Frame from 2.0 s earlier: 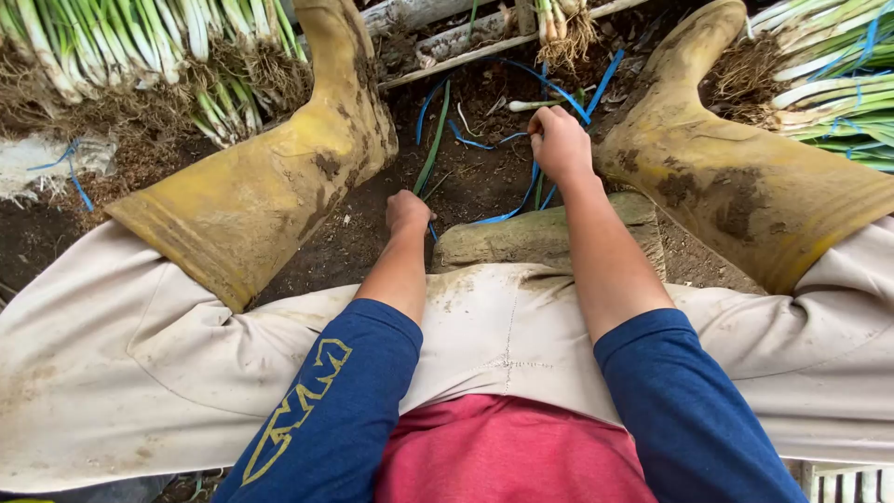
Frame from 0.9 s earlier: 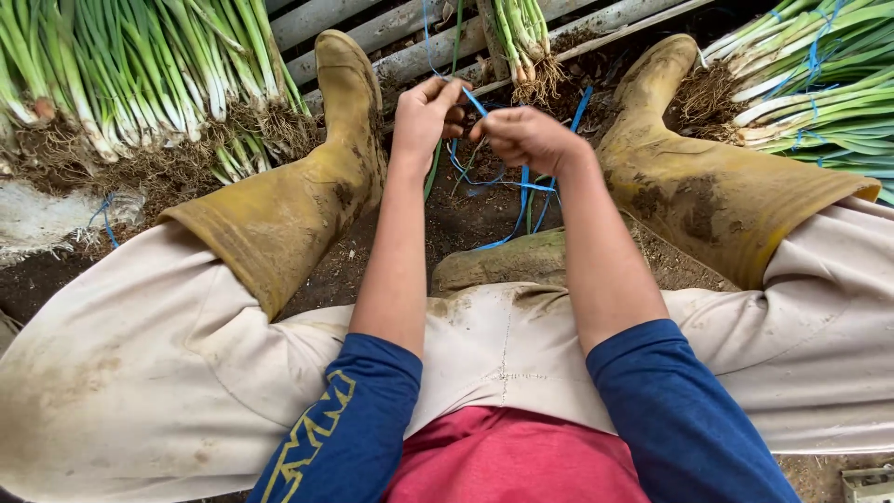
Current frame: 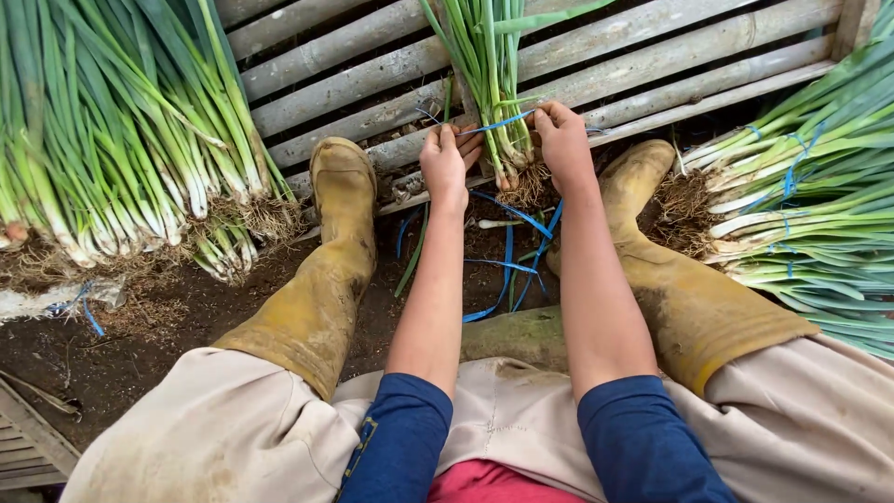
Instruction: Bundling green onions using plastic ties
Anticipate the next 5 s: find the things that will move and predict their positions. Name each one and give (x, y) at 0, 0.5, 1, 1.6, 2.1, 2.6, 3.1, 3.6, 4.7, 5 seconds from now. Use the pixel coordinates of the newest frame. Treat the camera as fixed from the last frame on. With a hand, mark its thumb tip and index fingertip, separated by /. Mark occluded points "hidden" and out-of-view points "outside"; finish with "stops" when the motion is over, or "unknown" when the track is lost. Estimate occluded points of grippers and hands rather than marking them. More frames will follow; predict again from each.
bunch of green onions: (490, 77) (490, 77) (491, 82) (508, 82) (495, 85) (452, 99) (449, 103) (445, 109) (495, 88) (496, 86)
left hand: (446, 128)/(459, 132) (455, 115)/(464, 118) (472, 104)/(478, 101) (501, 119)/(505, 121) (497, 126)/(500, 119) (487, 146)/(486, 125) (501, 151)/(496, 138) (487, 148)/(484, 141) (492, 135)/(495, 135) (492, 136)/(492, 130)
right hand: (540, 114)/(528, 116) (535, 110)/(525, 112) (513, 119)/(512, 121) (503, 132)/(511, 112) (518, 125)/(509, 117) (502, 133)/(497, 134) (507, 136)/(511, 143) (503, 153)/(494, 135) (499, 142)/(503, 138) (508, 138)/(509, 137)

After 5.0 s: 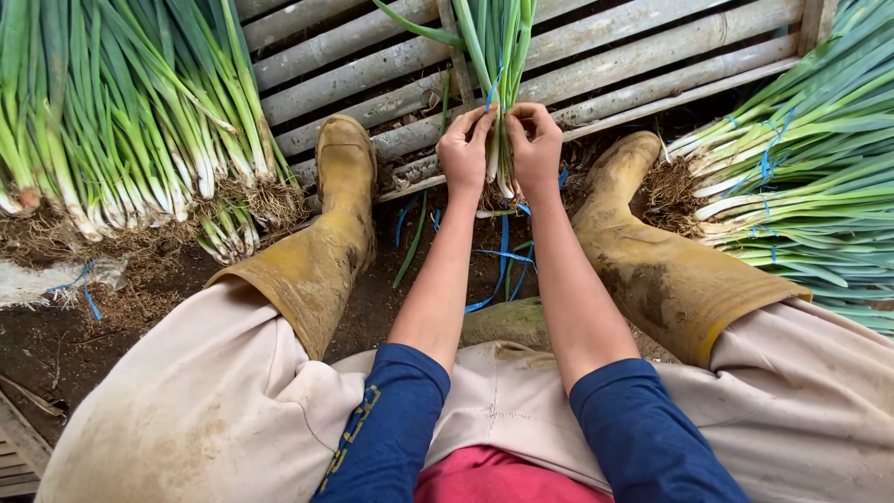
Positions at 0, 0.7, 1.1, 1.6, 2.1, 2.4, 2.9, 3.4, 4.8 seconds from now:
bunch of green onions: (497, 63) (500, 67) (500, 71) (501, 72) (503, 77) (509, 77) (503, 76) (506, 79) (487, 89)
blue plastic tie: (490, 102) (508, 101) (508, 106) (508, 103) (506, 120) (502, 118) (496, 118) (508, 122) (492, 129)
left hand: (494, 111)/(493, 107) (503, 108)/(502, 105) (503, 112)/(505, 105) (506, 111)/(506, 107) (498, 115)/(506, 117) (495, 106)/(504, 117) (488, 117)/(507, 120) (484, 116)/(493, 119) (467, 121)/(473, 123)

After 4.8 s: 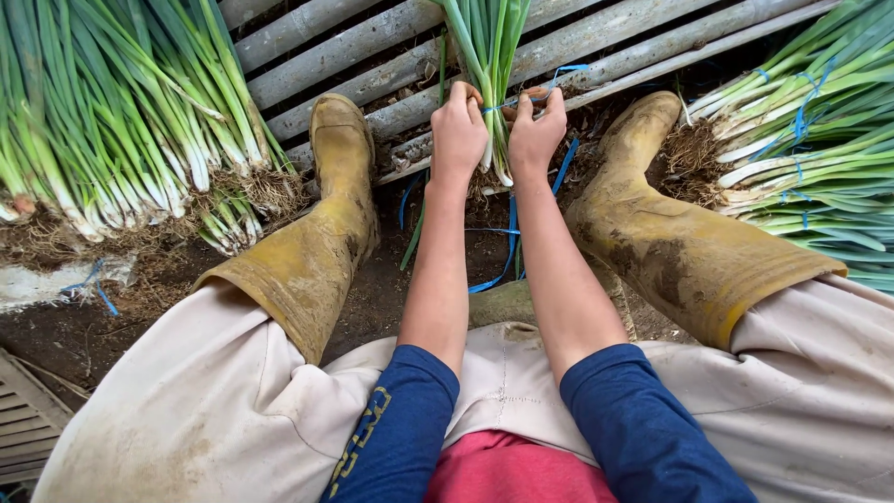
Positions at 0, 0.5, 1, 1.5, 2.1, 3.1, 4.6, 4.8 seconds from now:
blue plastic tie: (497, 108) (501, 106) (505, 113) (513, 117) (500, 115) (495, 105) (499, 121) (498, 118)
left hand: (470, 101)/(476, 102) (470, 95)/(477, 99) (475, 111)/(477, 110) (486, 114)/(477, 111) (485, 111)/(480, 108) (488, 110)/(488, 111) (490, 128)/(495, 118) (490, 119)/(494, 116)
right hand: (525, 93)/(526, 98) (524, 95)/(527, 97) (524, 103)/(528, 107) (573, 105)/(586, 110) (511, 119)/(507, 116) (499, 109)/(498, 97) (505, 116)/(501, 111) (505, 113)/(502, 109)

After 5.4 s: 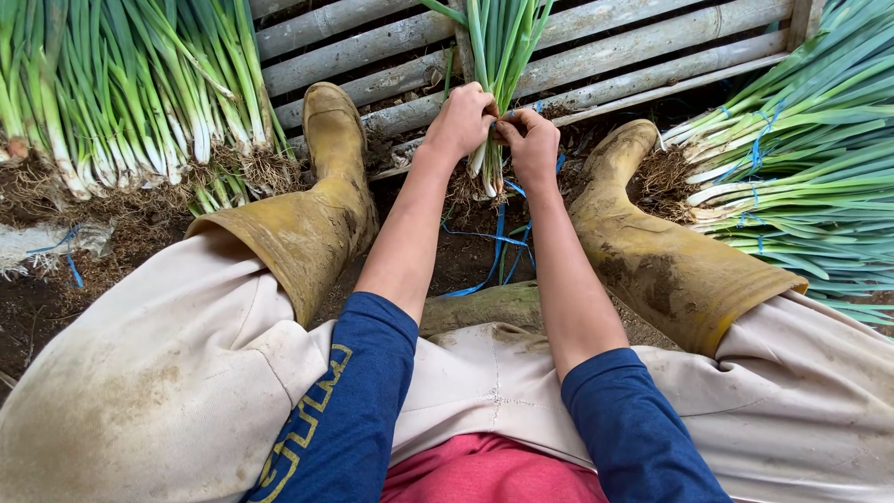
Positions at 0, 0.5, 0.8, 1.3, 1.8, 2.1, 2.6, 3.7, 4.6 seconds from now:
left hand: (490, 112)/(493, 116) (492, 115)/(491, 117) (495, 108)/(489, 120) (495, 113)/(498, 120) (495, 116)/(493, 116) (493, 114)/(492, 117) (488, 110)/(490, 116) (475, 107)/(490, 111) (478, 116)/(474, 106)
right hand: (497, 124)/(498, 122) (504, 122)/(504, 121) (506, 118)/(507, 132) (498, 121)/(504, 128) (506, 119)/(511, 120) (503, 120)/(510, 119) (503, 116)/(506, 128) (519, 117)/(515, 123) (518, 121)/(522, 123)

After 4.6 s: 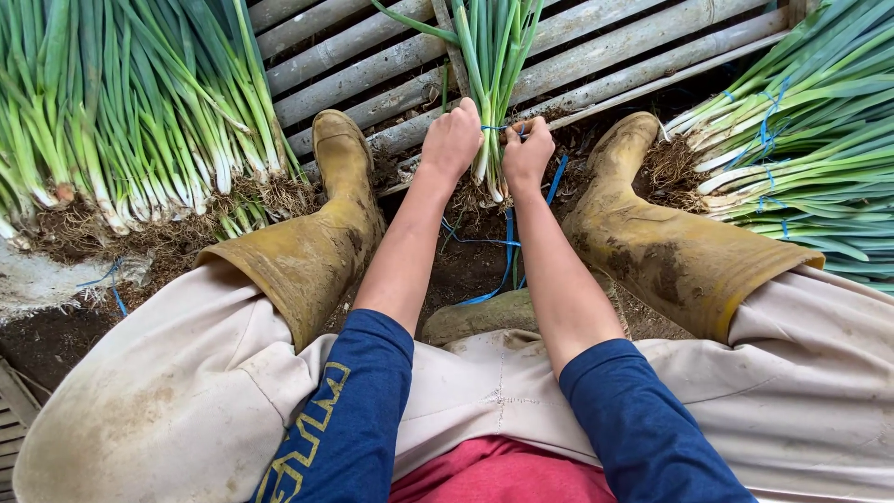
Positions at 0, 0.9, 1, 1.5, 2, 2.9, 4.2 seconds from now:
bunch of green onions: (492, 77) (495, 75) (495, 75) (495, 77) (491, 78) (512, 25) (696, 37)
blue plastic tie: (493, 127) (495, 130) (500, 130) (495, 134) (484, 136) (553, 91) (688, 99)
left hand: (474, 127)/(469, 118) (488, 131)/(479, 126) (485, 129)/(478, 129) (471, 129)/(474, 139) (460, 121)/(461, 129) (657, 72)/(605, 73) (784, 138)/(756, 138)
right hand: (512, 128)/(516, 129) (510, 129)/(516, 129) (511, 127)/(517, 128) (513, 126)/(517, 129) (496, 142)/(513, 133) (666, 130)/(635, 103) (704, 175)/(693, 143)

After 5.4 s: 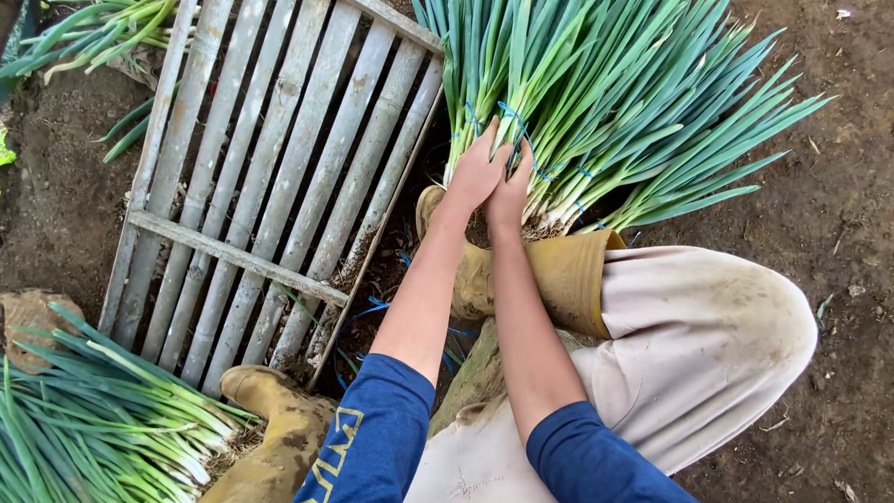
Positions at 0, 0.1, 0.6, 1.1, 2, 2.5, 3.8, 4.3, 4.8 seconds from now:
handful of green onions: hidden hidden hidden hidden (152, 409) (153, 408) (161, 385) (138, 424) (115, 450)
left hand: (509, 144)/(496, 114) (505, 152)/(493, 122) (476, 176)/(473, 150) (292, 354)/(283, 343) (236, 482)/(244, 477) (222, 470)/(220, 457) (207, 436)/(213, 420) (219, 441)/(221, 428) (181, 455)/(191, 443)
right hand: (506, 151)/(529, 137) (498, 156)/(523, 147) (496, 190)/(513, 165) (313, 300)/(312, 290) (226, 439)/(239, 407) (212, 460)/(219, 417) (212, 420)/(223, 382) (212, 459)/(219, 425) (200, 480)/(204, 439)

